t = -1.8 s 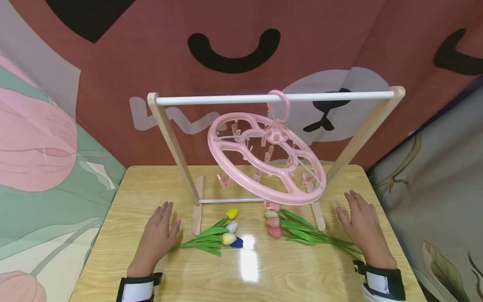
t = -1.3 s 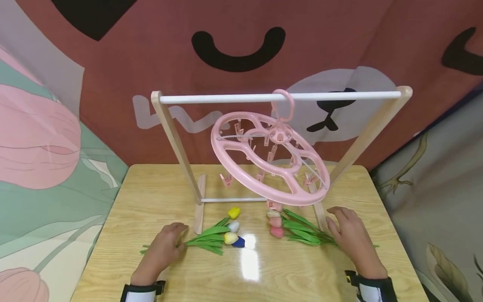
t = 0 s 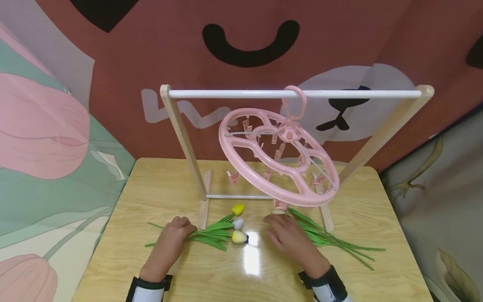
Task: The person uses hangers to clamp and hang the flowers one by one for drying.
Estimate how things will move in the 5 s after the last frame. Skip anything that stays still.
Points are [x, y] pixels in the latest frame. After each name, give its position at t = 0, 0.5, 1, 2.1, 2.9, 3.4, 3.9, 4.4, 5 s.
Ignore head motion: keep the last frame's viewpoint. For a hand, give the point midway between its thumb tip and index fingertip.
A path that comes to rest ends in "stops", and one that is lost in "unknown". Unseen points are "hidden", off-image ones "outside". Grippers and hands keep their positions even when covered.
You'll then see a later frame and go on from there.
cream-yellow tulip: [210, 235] [217, 226] [222, 218] [219, 204] [219, 198] [221, 193] [223, 189] stops
left hand: [193, 233] [207, 225] [212, 217] [227, 202] [228, 202] [227, 199] [229, 193] [229, 190] [228, 189]
right hand: [268, 226] [240, 223] [245, 222] [243, 216] [245, 184] [230, 175] [230, 173] [234, 169] [238, 177]

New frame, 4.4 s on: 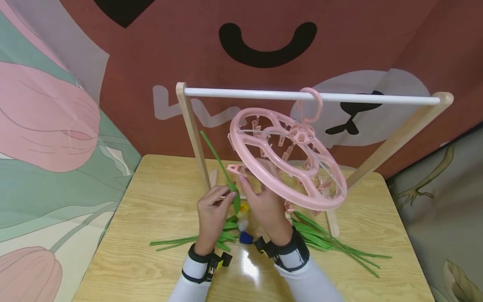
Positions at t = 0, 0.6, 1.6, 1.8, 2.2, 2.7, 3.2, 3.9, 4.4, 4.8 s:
cream-yellow tulip: [231, 186] [231, 185] [233, 182] [235, 182] [242, 183] stops
dark blue tulip: [225, 238] [225, 238] [225, 238] [225, 238] [225, 238] [225, 238] [225, 238] [219, 236] [224, 235] [238, 235]
left hand: [237, 190] [236, 189] [239, 186] [239, 185] [239, 186] [220, 199] [205, 226] [197, 238] [200, 236] [214, 234]
right hand: [245, 169] [248, 178] [250, 181] [250, 189] [267, 196] [287, 202] [300, 206] [300, 213] [295, 216] [288, 222]

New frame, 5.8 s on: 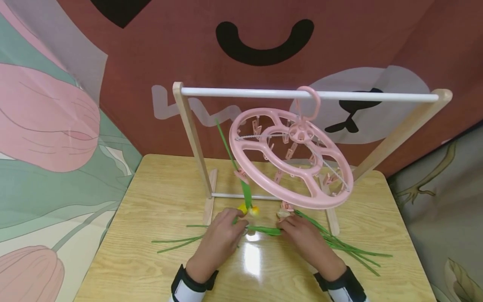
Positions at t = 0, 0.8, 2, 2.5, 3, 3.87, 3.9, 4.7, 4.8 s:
dark blue tulip: [258, 229] [252, 221] [252, 209] [254, 210] [257, 209] stops
left hand: [248, 230] [262, 226] [259, 217] [263, 216] [266, 213] stops
right hand: [281, 231] [276, 232] [288, 203] [284, 203] [276, 201] [274, 205] [274, 206] [292, 225] [297, 225]

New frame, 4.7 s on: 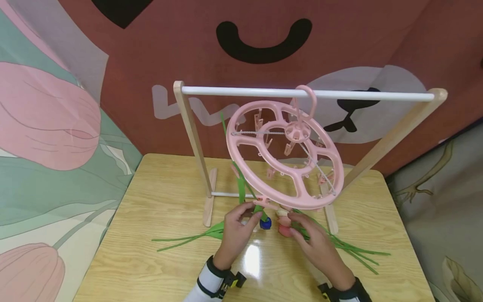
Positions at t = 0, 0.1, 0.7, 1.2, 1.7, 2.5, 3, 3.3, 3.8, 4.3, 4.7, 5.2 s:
dark blue tulip: [258, 206] [258, 205] [276, 207] stops
bright yellow tulip: [218, 227] [218, 227] [218, 227] [218, 227] [222, 226] [232, 228] [245, 236] [258, 243] [275, 243] [284, 236] [281, 234] [281, 228]
left hand: [264, 210] [264, 210] [241, 215] [217, 229] [203, 235] [207, 231] [219, 237] [232, 240] [254, 239] [266, 238] [279, 243] [286, 233]
right hand: [291, 223] [296, 223] [310, 222] [321, 220] [330, 222] [319, 229] [312, 233] [302, 241] [298, 246] [302, 241] [301, 243] [295, 240]

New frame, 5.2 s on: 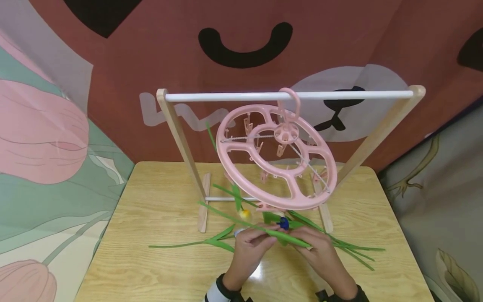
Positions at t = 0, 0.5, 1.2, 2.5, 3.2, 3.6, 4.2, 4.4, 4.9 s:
bright yellow tulip: [268, 232] [266, 229] [261, 235] [265, 221] [270, 220] [270, 219] [282, 218] [282, 218] [286, 218]
left hand: [279, 235] [271, 230] [267, 237] [269, 221] [273, 221] [274, 220] [253, 228] [238, 225] [203, 231]
right hand: [289, 241] [307, 229] [311, 204] [289, 213] [285, 212] [286, 213] [294, 214] [296, 214] [314, 211]

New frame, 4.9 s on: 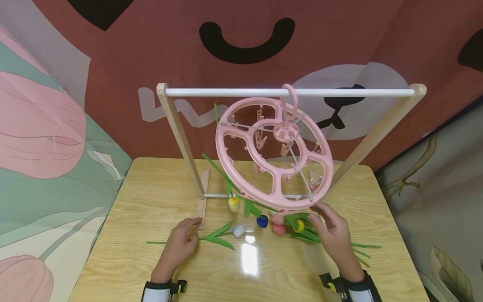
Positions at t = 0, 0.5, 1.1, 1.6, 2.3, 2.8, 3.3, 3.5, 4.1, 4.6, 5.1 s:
pale blue tulip: [208, 237] [208, 238] [216, 239] [248, 244] [294, 244] [299, 237] [305, 237] [305, 236] [296, 231] [289, 232] [285, 230]
left hand: [201, 227] [188, 241] [195, 243] [221, 245] [270, 241] [283, 234] [308, 254] [308, 242] [300, 234] [296, 236] [292, 236]
right hand: [313, 209] [327, 206] [333, 210] [328, 219] [311, 237] [313, 242] [319, 241] [316, 241] [306, 229] [320, 187] [312, 188]

